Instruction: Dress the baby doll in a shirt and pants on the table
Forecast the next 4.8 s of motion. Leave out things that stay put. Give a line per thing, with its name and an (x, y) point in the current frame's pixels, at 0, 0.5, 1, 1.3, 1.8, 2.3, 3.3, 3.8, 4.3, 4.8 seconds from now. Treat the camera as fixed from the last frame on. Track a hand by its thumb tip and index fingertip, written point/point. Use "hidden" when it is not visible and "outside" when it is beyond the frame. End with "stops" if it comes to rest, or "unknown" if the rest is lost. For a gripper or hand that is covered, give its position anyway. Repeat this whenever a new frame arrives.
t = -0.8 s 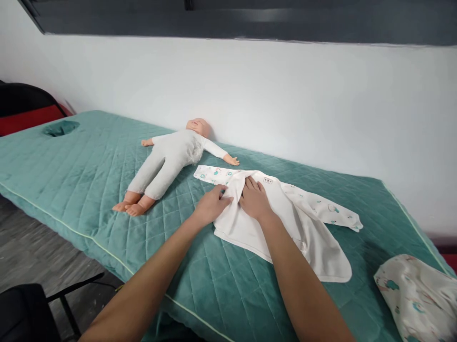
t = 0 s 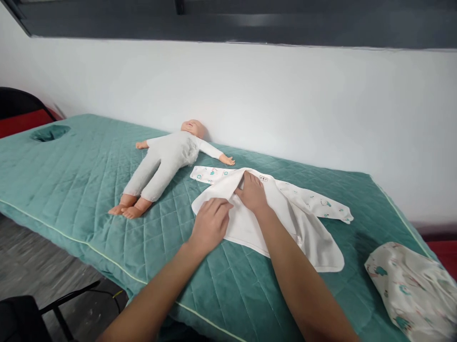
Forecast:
baby doll with white cloth body: (169, 156) (169, 156) (169, 156) (169, 156) (170, 153) (189, 155) (274, 204) (273, 210) (288, 201) (294, 203)
white printed baby shirt: (271, 209) (264, 220) (267, 216) (259, 216) (259, 216) (259, 216) (259, 216) (235, 215) (241, 214) (243, 216)
left hand: (225, 211)/(232, 208) (228, 218)/(236, 218) (227, 218)/(235, 218) (211, 207)/(221, 206) unknown
right hand: (235, 185)/(244, 171) (251, 187)/(254, 174) (298, 190)/(300, 187) (291, 187)/(294, 177) (200, 138)/(215, 132) (200, 123)/(212, 120) (253, 162)/(253, 150) (237, 170)/(235, 162) (239, 176)/(243, 175) (239, 177)/(244, 175)

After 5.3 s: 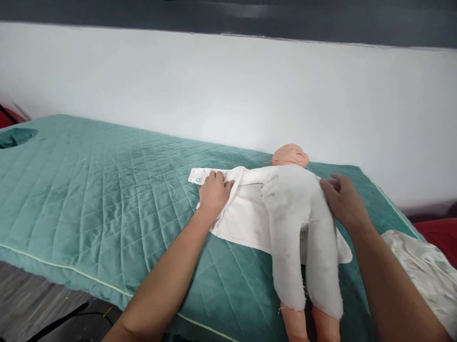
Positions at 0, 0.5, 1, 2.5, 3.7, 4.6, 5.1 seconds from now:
baby doll with white cloth body: (298, 205) (291, 205) (268, 201) (279, 209) (262, 217) (262, 222) (264, 223)
white printed baby shirt: (250, 215) (246, 215) (235, 202) (258, 191) (310, 241) (296, 220) (303, 215)
left hand: (231, 180)/(225, 181) (244, 176)/(241, 182) (262, 157)/(259, 163) (260, 203)/(263, 195) (306, 188)/(316, 185) (307, 196)/(309, 188) (301, 192)/(299, 191)
right hand: (322, 179)/(325, 174) (321, 191)/(318, 179) (292, 190)/(289, 172) (289, 196)/(285, 178) (299, 210)/(291, 187) (340, 198)/(348, 202) (370, 191)/(376, 201)

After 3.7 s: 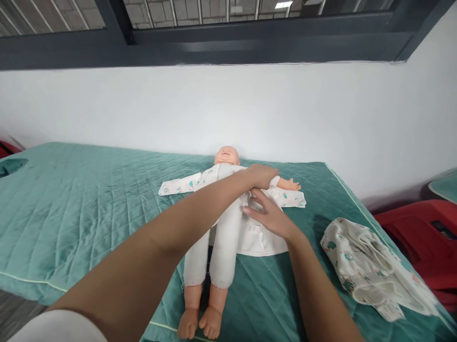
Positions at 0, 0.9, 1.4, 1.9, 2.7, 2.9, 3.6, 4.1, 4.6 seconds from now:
baby doll with white cloth body: (227, 217) (226, 221) (228, 222) (226, 226) (227, 213) (228, 210) (223, 229) stops
white printed baby shirt: (256, 232) (260, 216) (265, 211) (263, 212) (254, 203) (248, 192) (236, 191) (225, 196) (225, 196)
left hand: (264, 185)/(274, 182) (265, 193)/(269, 186) (261, 190)/(261, 189) (264, 194)/(259, 194) unknown
right hand: (245, 206)/(243, 186) (291, 191)/(300, 194) (309, 182)/(318, 191) (313, 178)/(317, 185) (261, 204)/(257, 184) (251, 211)/(246, 187) (244, 216)/(238, 199) (244, 202)/(244, 188) (236, 227)/(235, 203)

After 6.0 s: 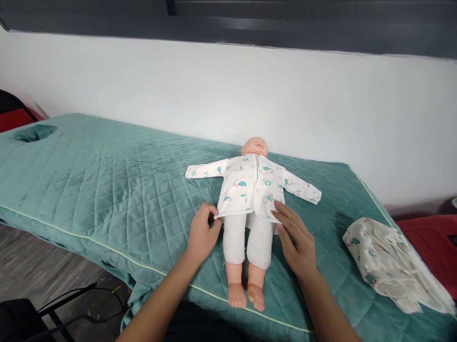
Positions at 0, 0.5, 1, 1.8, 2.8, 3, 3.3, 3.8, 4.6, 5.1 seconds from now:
baby doll with white cloth body: (251, 219) (251, 219) (251, 216) (253, 217) (253, 208) (255, 201) (257, 194) (259, 195) (256, 179) (256, 179)
white printed baby shirt: (253, 186) (252, 187) (254, 188) (255, 188) (256, 183) (258, 178) (259, 174) (260, 174) (259, 168) (275, 170)
left hand: (217, 217)/(217, 216) (214, 195)/(215, 191) (208, 164)/(219, 164) (186, 169)/(198, 161) (236, 168)/(243, 169) (240, 163)/(246, 164) (241, 161)/(247, 163) (242, 162)/(245, 165) (254, 195)/(259, 181) (249, 175)/(250, 176)
right hand: (279, 226)/(270, 212) (302, 191)/(289, 192) (303, 180)/(300, 177) unknown

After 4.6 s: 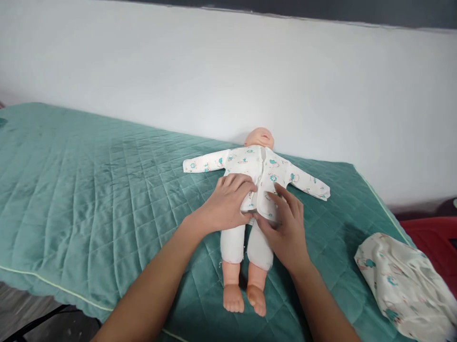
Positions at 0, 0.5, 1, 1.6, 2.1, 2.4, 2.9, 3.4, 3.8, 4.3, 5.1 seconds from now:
white printed baby shirt: (257, 175) (276, 177) (287, 180) (292, 187) (291, 187) (288, 194) stops
white printed baby pants: (406, 287) (406, 287) (406, 287) (406, 287) (406, 287) (406, 287) (396, 283) outside hidden hidden hidden
left hand: (251, 210)/(257, 193) (245, 186)/(246, 187) (231, 183)/(229, 161) (228, 174)/(225, 163) (200, 181)/(199, 177) (189, 192)/(186, 183) (212, 228)/(220, 228) outside/(255, 282) unknown
right hand: (259, 214)/(267, 193) (293, 199)/(292, 207) (306, 197)/(306, 204) (326, 208)/(327, 219) (322, 216)/(328, 213) (344, 252)/(347, 243) (392, 284)/(401, 269) unknown

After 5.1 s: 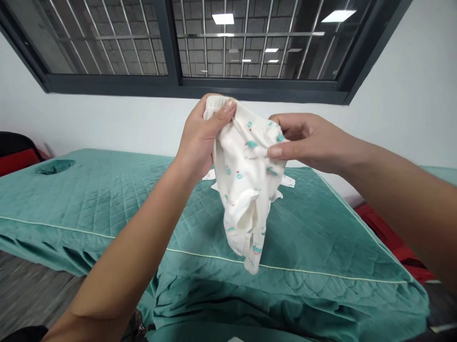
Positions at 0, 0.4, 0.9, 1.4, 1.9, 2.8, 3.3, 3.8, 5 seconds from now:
white printed baby pants: (246, 176) (253, 185) (249, 201) (246, 197) (246, 197) (255, 218) (254, 235) (255, 224) (242, 198)
left hand: (233, 99)/(225, 110) (241, 123)/(237, 124) (260, 158)/(257, 167) (249, 163)/(250, 168) (253, 177)/(254, 174) (266, 202)/(263, 201) unknown
right hand: (265, 151)/(268, 144) (261, 126)/(269, 133) (262, 160)/(266, 166) (254, 192)/(251, 193) (255, 178)/(247, 182) (261, 206)/(257, 205) (257, 220)/(258, 223) (266, 208)/(262, 203) (241, 189)/(245, 189)

